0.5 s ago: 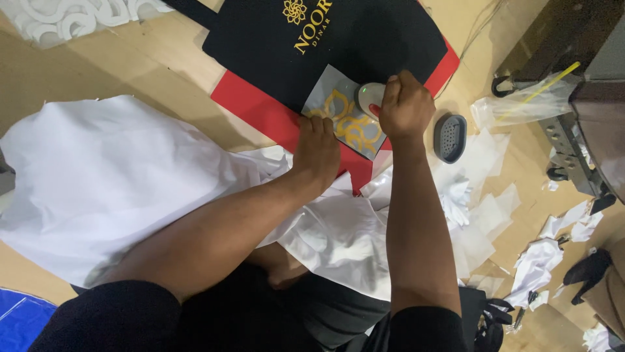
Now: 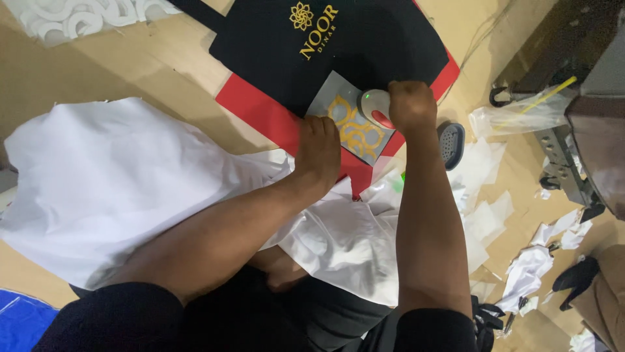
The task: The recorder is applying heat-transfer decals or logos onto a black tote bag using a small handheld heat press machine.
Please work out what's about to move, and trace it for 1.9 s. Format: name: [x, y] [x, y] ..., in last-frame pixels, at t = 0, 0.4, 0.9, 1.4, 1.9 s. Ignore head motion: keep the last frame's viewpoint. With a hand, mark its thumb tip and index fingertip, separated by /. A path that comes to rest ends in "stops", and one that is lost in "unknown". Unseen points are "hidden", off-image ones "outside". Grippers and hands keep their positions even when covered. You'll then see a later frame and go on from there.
small white and red handheld heat press: [382, 108] [375, 103] [363, 106] [345, 88] [342, 106]
left hand: [317, 158]/[319, 125] [327, 165]/[324, 152] [330, 166]/[327, 142] [333, 176]/[334, 165] [330, 188]/[333, 176]
right hand: [392, 84]/[388, 93] [391, 83]/[389, 92] [367, 94]/[366, 101] [356, 65]/[353, 79] [350, 85]/[349, 95]

